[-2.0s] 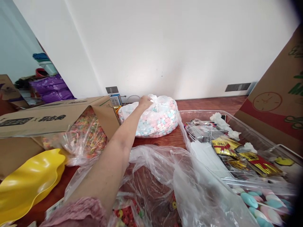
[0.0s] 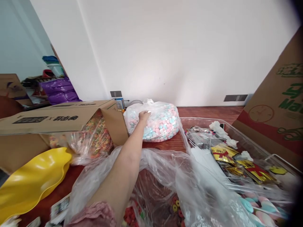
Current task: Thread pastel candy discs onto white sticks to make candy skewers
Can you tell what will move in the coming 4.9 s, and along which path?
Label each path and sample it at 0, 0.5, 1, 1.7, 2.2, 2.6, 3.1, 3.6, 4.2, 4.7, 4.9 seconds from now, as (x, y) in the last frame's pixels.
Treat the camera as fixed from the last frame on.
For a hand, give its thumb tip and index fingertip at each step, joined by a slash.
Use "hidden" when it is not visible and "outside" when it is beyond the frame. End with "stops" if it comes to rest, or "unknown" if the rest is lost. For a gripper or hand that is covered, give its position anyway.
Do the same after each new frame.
white and blue candy disc: (149, 112) (162, 181) outside outside outside outside outside outside outside outside outside
left hand: (153, 111)/(151, 111) (167, 181)/(165, 181) outside outside outside outside outside outside outside outside outside

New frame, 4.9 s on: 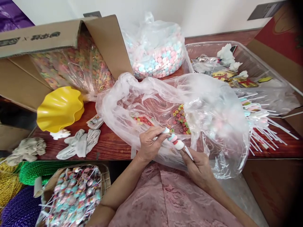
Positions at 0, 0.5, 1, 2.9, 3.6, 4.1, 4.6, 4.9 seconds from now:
yellow scalloped bowl: (60, 108) (60, 108) (60, 108) (32, 100) (176, 94) (156, 104) (167, 101) (164, 100)
pastel candy skewer: (174, 139) (174, 135) (183, 133) hidden hidden hidden hidden hidden
white and blue candy disc: (166, 131) (168, 129) (177, 128) hidden hidden hidden hidden hidden
few bare white sticks: (188, 153) (182, 148) (189, 147) hidden hidden hidden hidden hidden
large translucent bag with candy rings: (173, 120) (173, 120) (173, 120) (156, 130) (164, 145) (166, 141) (168, 133) (170, 131)
left hand: (169, 135)/(168, 130) (168, 134)/(170, 129) (177, 131)/(180, 126) (64, 117)/(67, 122) (133, 147)/(143, 131) (118, 149)/(118, 154) (115, 126)/(95, 117) (122, 124)/(116, 119)
right hand: (183, 153)/(184, 164) (181, 149)/(172, 148) (192, 147)/(179, 143) (103, 96)/(103, 85) (188, 116)/(192, 96) (173, 119)/(178, 100) (181, 120)/(192, 100) (176, 116)/(184, 98)

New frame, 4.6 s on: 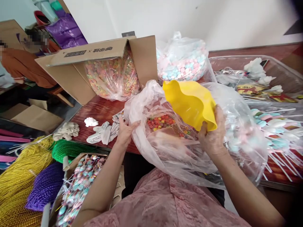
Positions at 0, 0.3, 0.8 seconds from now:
yellow scalloped bowl: (190, 105) (187, 103) (196, 99)
left hand: (140, 121)/(123, 112) (144, 121)/(139, 116) (131, 115)/(132, 112)
right hand: (202, 124)/(216, 106) (198, 120)/(208, 103) (205, 119)/(224, 101)

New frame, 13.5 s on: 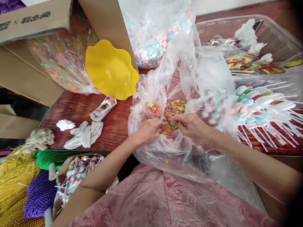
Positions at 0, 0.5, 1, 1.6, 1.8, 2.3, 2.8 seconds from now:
small clear bag of gummies: (151, 111) (152, 111) (151, 111) (150, 116) (150, 115) (149, 110) (108, 107)
left hand: (159, 129)/(164, 126) (161, 128)/(162, 128) (163, 127)/(163, 126) (150, 104)/(150, 105) (147, 105)/(144, 106) (137, 103)/(137, 110) (89, 101)/(93, 108)
right hand: (178, 124)/(172, 126) (169, 129)/(168, 129) unknown

